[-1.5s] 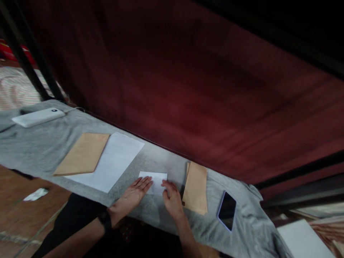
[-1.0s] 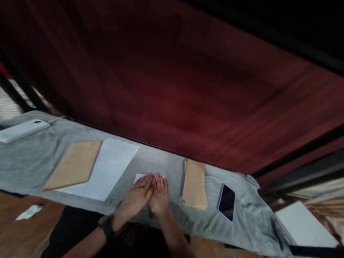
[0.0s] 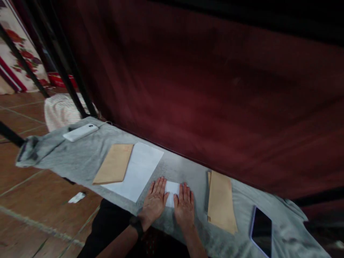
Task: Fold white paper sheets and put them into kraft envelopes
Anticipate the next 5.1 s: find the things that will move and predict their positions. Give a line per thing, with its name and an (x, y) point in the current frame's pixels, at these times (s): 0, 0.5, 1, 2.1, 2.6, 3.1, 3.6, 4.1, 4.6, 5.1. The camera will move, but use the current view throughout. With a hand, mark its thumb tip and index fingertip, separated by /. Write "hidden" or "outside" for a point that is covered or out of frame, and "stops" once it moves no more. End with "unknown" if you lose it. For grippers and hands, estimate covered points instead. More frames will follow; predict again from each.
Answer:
folded white paper sheet: (171, 193) (175, 193) (176, 195) (170, 203) (184, 217) (175, 202) (170, 191) (174, 189) (174, 194) (171, 194)
left hand: (168, 194)/(168, 180) (174, 201)/(174, 185) (171, 198)/(169, 183) (163, 185)/(168, 190) (173, 196)/(174, 200) unknown
right hand: (176, 198)/(180, 187) (180, 203)/(180, 192) (186, 202)/(187, 189) (188, 201)/(187, 201) (191, 189)/(186, 192) (195, 192)/(191, 188) (171, 196)/(172, 185) (175, 200)/(177, 187) (184, 199)/(185, 187) (184, 190)/(179, 187)

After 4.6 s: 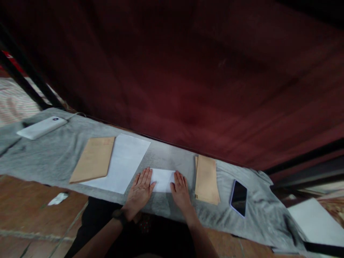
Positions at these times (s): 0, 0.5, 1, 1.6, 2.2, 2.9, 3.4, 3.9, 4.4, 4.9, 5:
folded white paper sheet: (162, 180) (160, 181) (156, 171) (163, 181) (164, 178) (162, 178) (165, 178) (161, 178) (165, 178) stops
left hand: (154, 183)/(152, 171) (149, 181)/(145, 168) (150, 185)/(157, 179) (160, 190)/(162, 179) (159, 186)/(159, 185) (154, 167)/(154, 161) (164, 187)/(164, 175) (153, 186)/(153, 173) (162, 179)/(160, 167) (156, 174)/(156, 165) (159, 173)/(159, 165)
right hand: (173, 183)/(173, 173) (172, 175)/(167, 174) (178, 171)/(169, 170) (173, 179)/(173, 174) (172, 185)/(173, 182) (169, 187)/(170, 189) (173, 183)/(174, 178) (166, 186)/(169, 174) (169, 186)/(173, 175) stops

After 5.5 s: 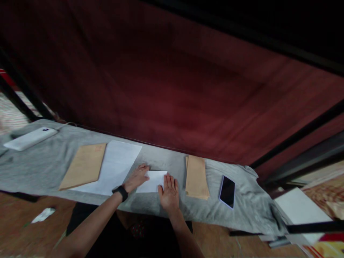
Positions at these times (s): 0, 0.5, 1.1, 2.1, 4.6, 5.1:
right hand: (161, 186)/(165, 176) (170, 181)/(167, 175) (159, 186)/(157, 192) (166, 186)/(165, 185) (171, 186)/(173, 178) (169, 185)/(171, 179)

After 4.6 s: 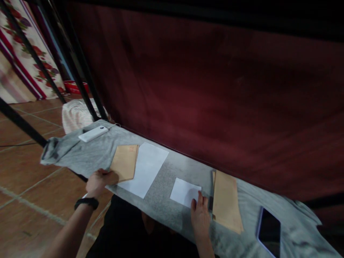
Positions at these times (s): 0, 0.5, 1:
right hand: (197, 202)/(199, 193) (195, 200)/(197, 193) (180, 199)/(179, 195)

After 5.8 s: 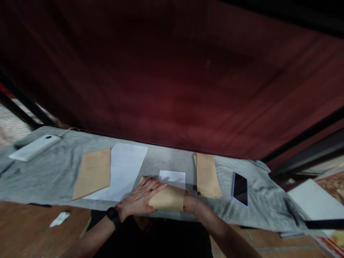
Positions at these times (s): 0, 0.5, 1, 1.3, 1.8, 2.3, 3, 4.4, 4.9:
kraft envelope: (160, 196) (162, 197) (156, 193) (143, 186) (142, 187) (140, 185) (139, 186) (149, 185) (151, 184)
left hand: (153, 208)/(167, 185) (152, 204)/(167, 185) (150, 201)/(167, 184) (144, 194)/(147, 174) (144, 197)/(146, 175) (144, 195)/(144, 174) (144, 195)/(144, 173) (152, 199)/(156, 174) (152, 198)/(157, 174)

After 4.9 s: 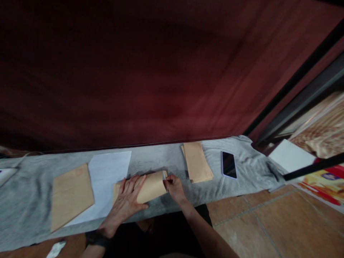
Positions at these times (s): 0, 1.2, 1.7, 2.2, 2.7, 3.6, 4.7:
kraft envelope: (140, 188) (147, 174) (146, 176) (151, 177) (148, 176) stops
left hand: (146, 201)/(144, 176) (154, 194)/(155, 193) (162, 197)/(157, 197) (153, 197)/(149, 192) (141, 195)/(139, 192) (159, 174)/(159, 163) (139, 207)/(150, 196)
right hand: (166, 181)/(164, 183) (166, 179)/(166, 182) (164, 186)/(164, 184) (171, 185)/(169, 183) (163, 194)/(155, 190) (161, 194)/(155, 190) (162, 198)/(156, 193)

